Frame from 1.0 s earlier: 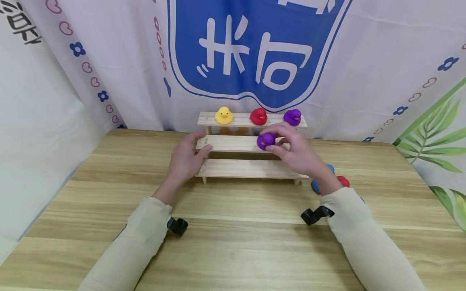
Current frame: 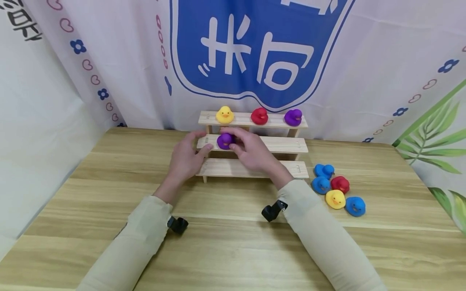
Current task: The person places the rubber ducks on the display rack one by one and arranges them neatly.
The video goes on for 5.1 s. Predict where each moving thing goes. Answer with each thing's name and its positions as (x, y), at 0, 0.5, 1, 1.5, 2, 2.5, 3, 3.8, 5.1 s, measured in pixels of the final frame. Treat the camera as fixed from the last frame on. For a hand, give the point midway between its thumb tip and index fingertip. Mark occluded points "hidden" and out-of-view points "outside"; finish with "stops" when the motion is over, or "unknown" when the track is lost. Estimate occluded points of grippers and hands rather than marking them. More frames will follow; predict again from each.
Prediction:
blue rubber duck: (324, 171) (324, 171) (324, 171) (324, 171) (324, 171) (324, 171) (324, 171) (325, 169) (328, 160)
right hand: (219, 138) (219, 137) (229, 140) (255, 140) (300, 139) (315, 147) (318, 162) (316, 165) (318, 157)

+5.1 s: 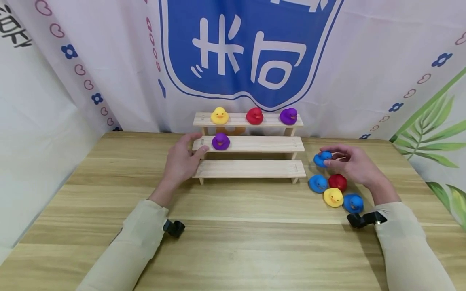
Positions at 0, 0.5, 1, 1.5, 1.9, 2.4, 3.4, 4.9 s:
blue rubber duck: (323, 159) (326, 153) (325, 149) (323, 145) (319, 144) (314, 140) (274, 139) (256, 141)
right hand: (314, 155) (318, 149) (314, 145) (312, 142) (310, 141) (305, 138) (266, 135) (248, 138)

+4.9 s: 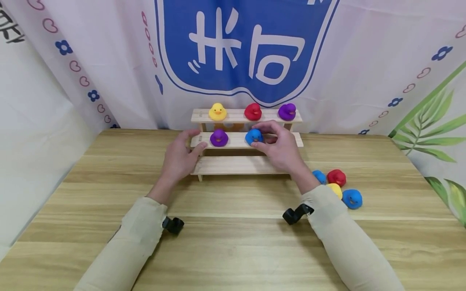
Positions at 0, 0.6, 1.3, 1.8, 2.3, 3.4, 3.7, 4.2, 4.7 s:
blue rubber duck: (320, 177) (320, 177) (320, 177) (320, 177) (320, 177) (316, 180) (316, 180) (318, 173) (318, 158)
right hand: (247, 134) (265, 134) (299, 137) (312, 149) (314, 161) (309, 177) (307, 179) (307, 172) (308, 157)

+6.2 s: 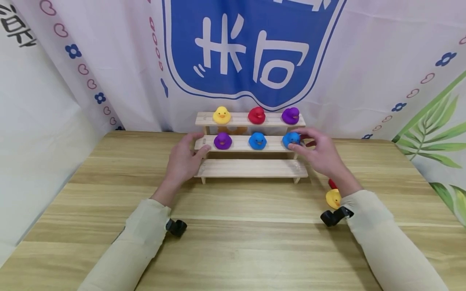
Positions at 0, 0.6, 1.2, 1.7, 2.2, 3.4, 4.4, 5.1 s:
red rubber duck: (333, 184) (333, 184) (333, 184) (333, 184) (333, 184) (340, 182) (328, 165) (301, 161)
right hand: (284, 138) (289, 139) (310, 147) (323, 157) (331, 172) (330, 181) (320, 164) (292, 160)

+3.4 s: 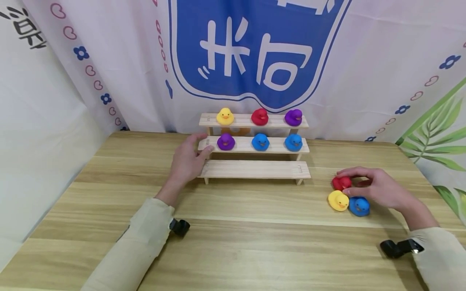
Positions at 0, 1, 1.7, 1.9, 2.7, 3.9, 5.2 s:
red rubber duck: (342, 184) (330, 166) (304, 162) (298, 161) (257, 168) (229, 168) (227, 167)
right hand: (333, 182) (323, 165) (295, 161) (289, 161) (248, 168) (220, 166) (231, 167)

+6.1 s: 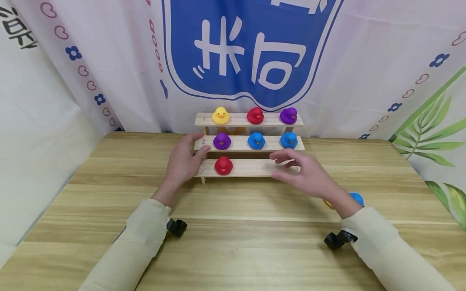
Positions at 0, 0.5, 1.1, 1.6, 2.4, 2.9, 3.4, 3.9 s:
yellow rubber duck: (328, 203) (328, 203) (328, 203) (328, 203) (333, 198) (327, 189) (313, 181) (295, 175)
right hand: (265, 166) (289, 163) (314, 173) (324, 191) (321, 198) (315, 187) (301, 179) (286, 173)

